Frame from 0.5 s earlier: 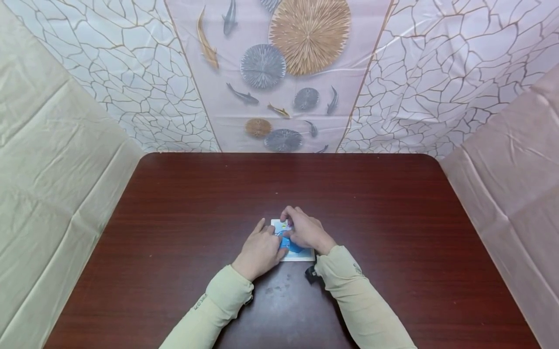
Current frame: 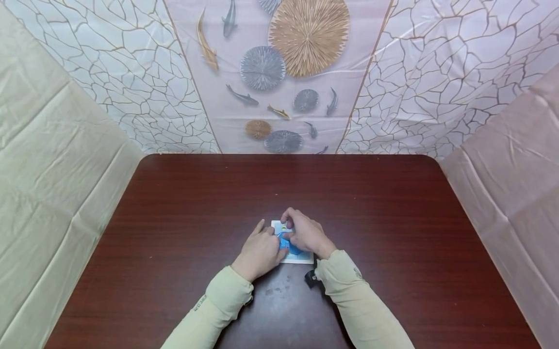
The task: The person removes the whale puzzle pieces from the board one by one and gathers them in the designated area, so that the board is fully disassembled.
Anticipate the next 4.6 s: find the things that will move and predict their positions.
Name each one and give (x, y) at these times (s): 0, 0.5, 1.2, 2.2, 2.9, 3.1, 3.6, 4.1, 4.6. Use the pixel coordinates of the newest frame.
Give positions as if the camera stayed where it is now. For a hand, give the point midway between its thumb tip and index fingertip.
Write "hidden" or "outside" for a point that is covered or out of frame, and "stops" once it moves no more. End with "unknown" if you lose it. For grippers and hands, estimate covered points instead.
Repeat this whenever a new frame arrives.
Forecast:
pale blue corner puzzle piece: (280, 229) (281, 229) (283, 222) (347, 226) stops
right hand: (289, 228) (288, 227) (293, 220) (356, 220) (353, 222) (353, 218) (300, 226) (296, 231) (297, 229)

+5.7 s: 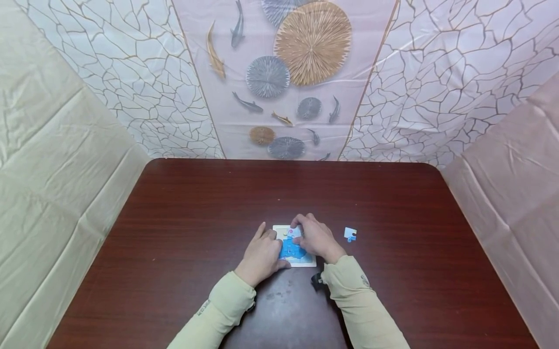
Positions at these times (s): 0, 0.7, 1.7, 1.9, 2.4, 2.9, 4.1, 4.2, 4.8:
puzzle piece with pink spot: (293, 233) (293, 233) (295, 235) (304, 221) (363, 222) (372, 235) stops
right hand: (298, 233) (298, 233) (301, 231) (313, 221) (369, 217) (381, 231) (369, 223) (361, 223) (309, 230)

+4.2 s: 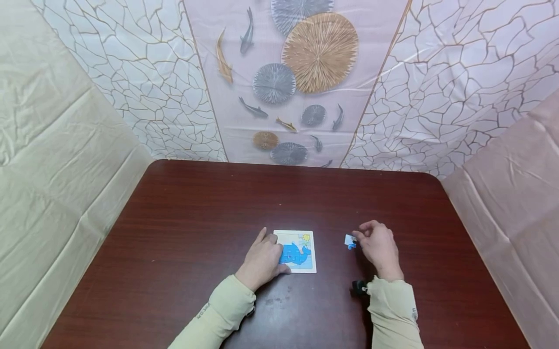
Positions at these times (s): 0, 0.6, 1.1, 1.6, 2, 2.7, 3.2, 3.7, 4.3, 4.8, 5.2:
puzzle piece with yellow sun: (306, 238) (306, 238) (305, 238) (306, 238) (306, 238) (308, 243) (352, 224) (396, 237) (398, 246) stops
right hand: (362, 230) (310, 235) (307, 238) (308, 238) (308, 238) (309, 244) (353, 224) (400, 233) (402, 242) stops

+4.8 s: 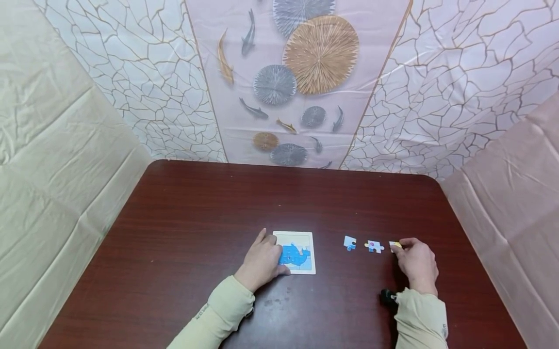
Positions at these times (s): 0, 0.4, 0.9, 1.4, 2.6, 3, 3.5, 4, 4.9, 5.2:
right hand: (400, 244) (402, 242) (353, 232) (290, 244) (289, 250) (289, 250) (290, 251) (288, 250) (292, 249) (292, 250)

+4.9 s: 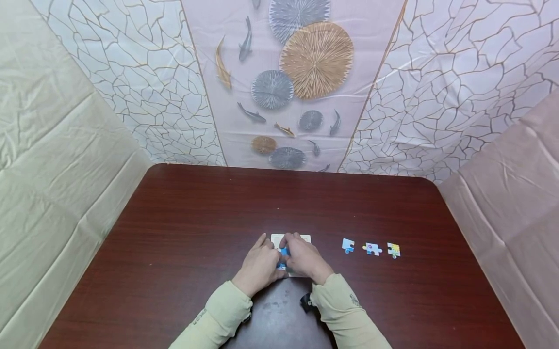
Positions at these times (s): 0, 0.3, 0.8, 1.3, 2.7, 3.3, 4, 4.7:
blue whale-head puzzle piece: (284, 253) (283, 253) (283, 252) (283, 252) (285, 255) (324, 243) (349, 257) (348, 260)
right hand: (290, 252) (290, 252) (287, 251) (284, 250) (285, 252) (329, 241) (363, 255) (359, 258)

